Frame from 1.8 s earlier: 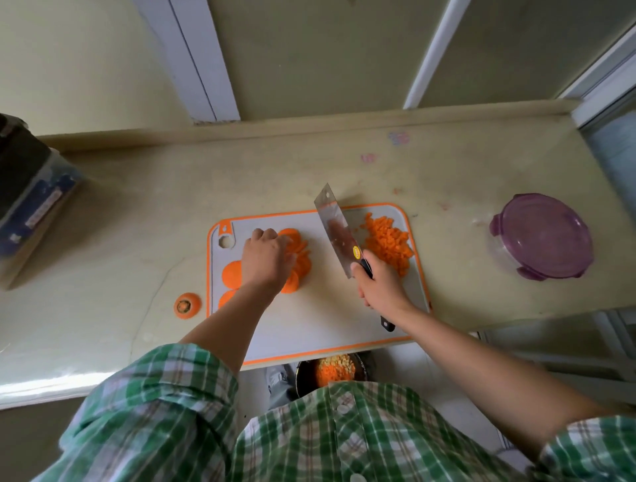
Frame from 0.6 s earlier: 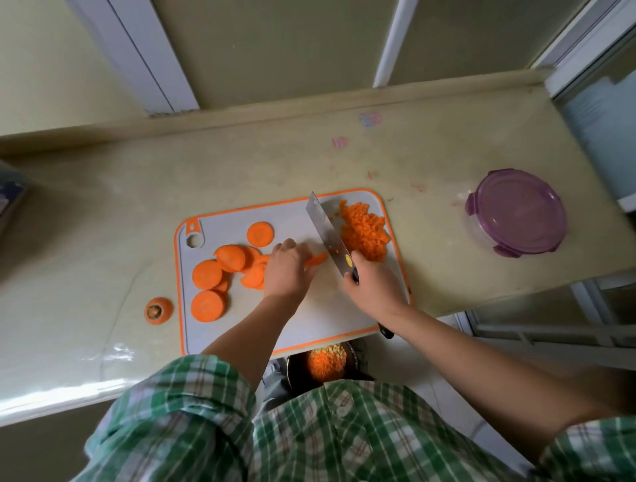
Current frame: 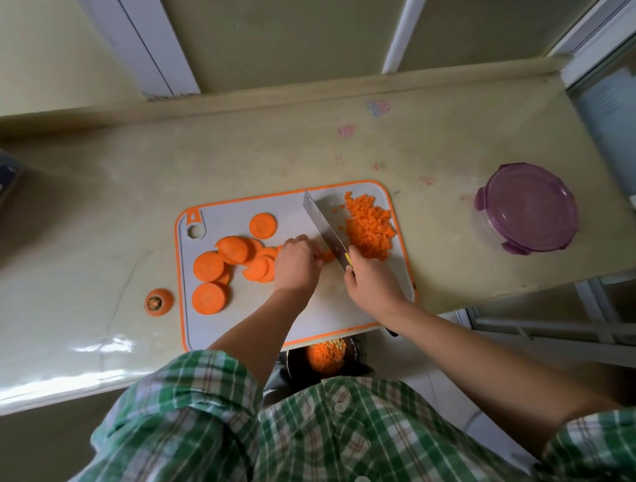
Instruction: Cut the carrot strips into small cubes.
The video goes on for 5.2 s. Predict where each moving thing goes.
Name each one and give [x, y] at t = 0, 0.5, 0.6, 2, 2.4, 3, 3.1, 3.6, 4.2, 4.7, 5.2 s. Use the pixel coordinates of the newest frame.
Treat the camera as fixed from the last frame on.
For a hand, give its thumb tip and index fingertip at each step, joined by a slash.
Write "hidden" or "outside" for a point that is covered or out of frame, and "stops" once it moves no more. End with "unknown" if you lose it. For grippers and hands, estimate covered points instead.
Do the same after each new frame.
cleaver with black handle: [338, 248] [335, 245] [334, 247] [326, 250] [329, 243] [326, 243] [325, 245] [335, 239] [370, 241] [365, 239] [343, 234]
left hand: [318, 257]/[321, 256] [317, 257]/[317, 256] [318, 258]/[316, 257] [311, 260]/[311, 259] [307, 258]/[305, 259] [307, 258]/[307, 258] [306, 257]/[304, 256] [310, 257]/[310, 255] [289, 254]/[289, 256] [283, 249]/[284, 249] [332, 227]/[336, 243]
right hand: [350, 265]/[348, 255] [347, 262]/[347, 261] [345, 263]/[345, 260] [337, 267]/[338, 267] [338, 259]/[338, 257] [334, 260]/[334, 257] [334, 263]/[333, 262] [341, 256]/[341, 257] [375, 255]/[375, 259] [365, 255]/[367, 256] [368, 246]/[359, 220]

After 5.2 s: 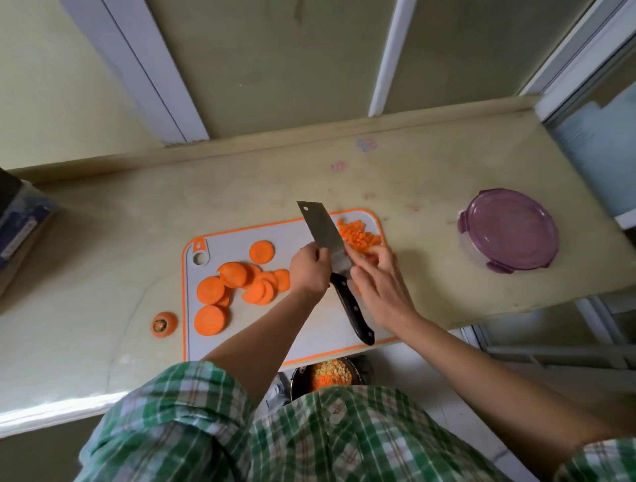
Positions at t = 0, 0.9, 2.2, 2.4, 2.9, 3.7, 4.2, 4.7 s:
cleaver with black handle: [333, 256] [310, 248] [341, 262] [343, 267] [331, 283] [345, 286] stops
stack of carrot slices: [263, 288] [280, 280] [310, 283] [310, 286] [310, 284] [321, 287] stops
left hand: [323, 250]/[328, 266] [277, 255]/[282, 254] [320, 293]/[305, 272] [311, 306]/[308, 271] [305, 294]/[299, 279] [323, 302]/[314, 279] stops
right hand: [354, 266]/[347, 244] [320, 271]/[316, 271] [348, 285]/[350, 284] [349, 290]/[352, 288] [339, 306]/[340, 300] [355, 305]/[361, 304] stops

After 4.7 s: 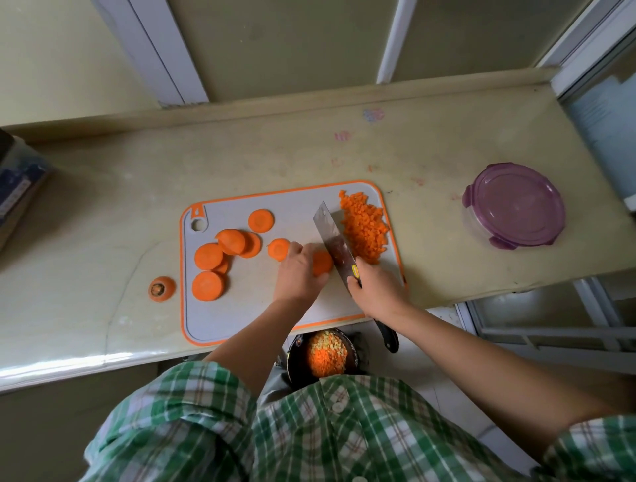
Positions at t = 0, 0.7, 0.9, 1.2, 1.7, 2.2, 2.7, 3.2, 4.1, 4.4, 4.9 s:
cleaver with black handle: [345, 260] [338, 255] [337, 257] [334, 258] [335, 252] [334, 258] [335, 254] [331, 257] [329, 254] [326, 260] [324, 259]
left hand: [322, 272]/[316, 246] [315, 263]/[310, 257] [314, 263]/[312, 256] [313, 264]/[312, 257] [314, 261]/[312, 255] [312, 263]/[311, 256] [314, 263]/[311, 257] [314, 265]/[310, 258] [312, 261]/[307, 261] [311, 265]/[309, 261] [310, 266]/[310, 261]
right hand: [351, 273]/[357, 274] [347, 267]/[350, 267] [346, 270]/[349, 270] [344, 273]/[347, 275] [343, 265]/[350, 268] [343, 272]/[347, 280] [341, 268]/[347, 274] [339, 270]/[342, 276] [338, 267]/[343, 274] [336, 273]/[340, 280] [331, 273]/[335, 278]

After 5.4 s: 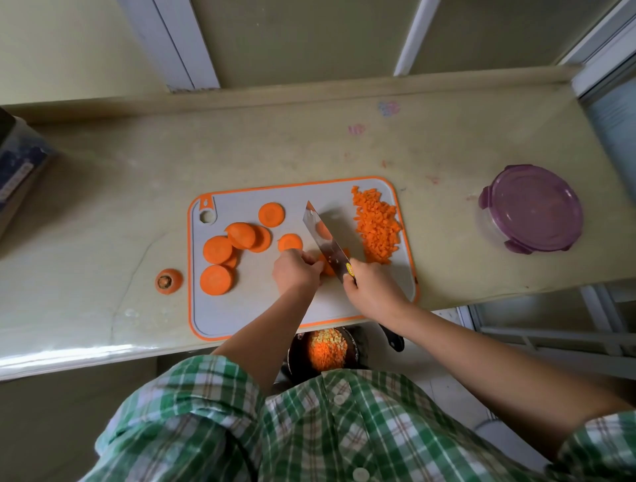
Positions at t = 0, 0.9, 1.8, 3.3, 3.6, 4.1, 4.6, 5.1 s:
cleaver with black handle: [338, 259] [332, 257] [332, 262] [373, 233] [368, 227] [353, 240] [357, 236] [373, 239]
stack of carrot slices: [327, 266] [330, 265] [331, 267] [334, 255] [324, 239] stops
left hand: [321, 261]/[318, 264] [319, 262]/[320, 265] [316, 264]/[318, 267] [320, 261]/[331, 253] [319, 241]/[317, 233] [319, 250]/[315, 230] [326, 287]/[321, 274] [332, 257]/[331, 256]
right hand: [348, 272]/[353, 280] [340, 274]/[344, 278] [342, 278]/[346, 284] [374, 245]/[380, 255] [370, 241]/[380, 251] [358, 253]/[370, 262] [359, 248]/[369, 257] [375, 253]/[386, 263]

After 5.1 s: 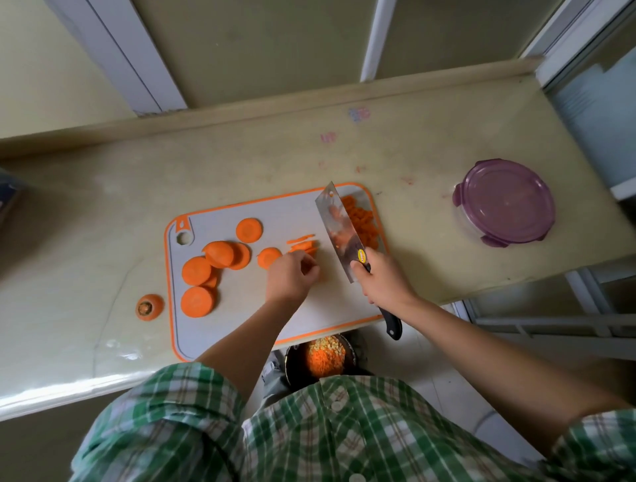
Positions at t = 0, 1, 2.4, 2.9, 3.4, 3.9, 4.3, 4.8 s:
cleaver with black handle: [350, 246] [344, 268] [348, 258] [325, 243] [322, 247] [323, 237] [317, 243] [319, 245]
left hand: [313, 267]/[311, 266] [325, 272]/[328, 272] [288, 261]/[287, 247] [303, 252]/[297, 246] [301, 255]/[298, 252] [300, 258]/[299, 250] [297, 254]/[297, 249] [298, 257]/[296, 258]
right hand: [354, 260]/[364, 269] [350, 283]/[356, 289] [348, 270]/[354, 280] [332, 254]/[336, 260] [328, 260]/[332, 267] [329, 250]/[336, 256] [324, 253]/[329, 259] [326, 258]/[332, 266]

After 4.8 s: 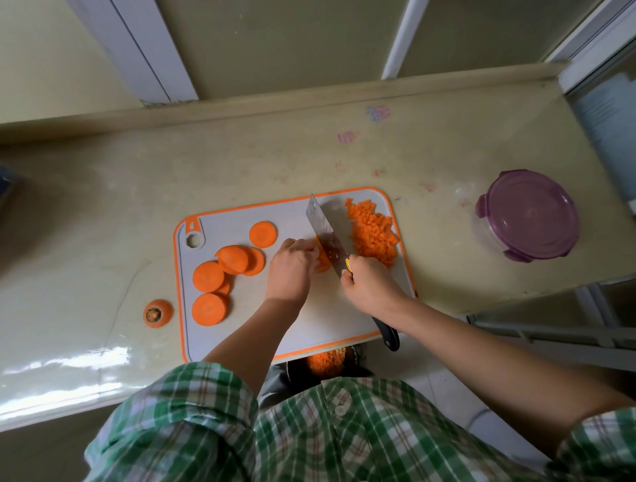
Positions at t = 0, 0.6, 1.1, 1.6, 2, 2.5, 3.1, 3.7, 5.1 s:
cleaver with black handle: [339, 254] [337, 246] [346, 253] [348, 257] [348, 248] [347, 243] [336, 238] [329, 234] [322, 227]
stack of carrot slices: [322, 256] [320, 256] [319, 263] [318, 263] [318, 259] [321, 254] [313, 248] stops
left hand: [314, 264]/[312, 265] [315, 272]/[315, 255] [317, 282]/[310, 261] [317, 291]/[316, 280] [318, 265]/[308, 250] [323, 259]/[311, 245] [309, 249]/[304, 248] [309, 247]/[307, 245] [308, 247]/[300, 254]
right hand: [346, 268]/[352, 277] [342, 258]/[349, 266] [349, 267]/[361, 276] [352, 268]/[366, 280] [352, 259]/[364, 268] [352, 256]/[365, 264] [341, 251]/[351, 259] [336, 246]/[342, 255] [330, 239]/[337, 247]

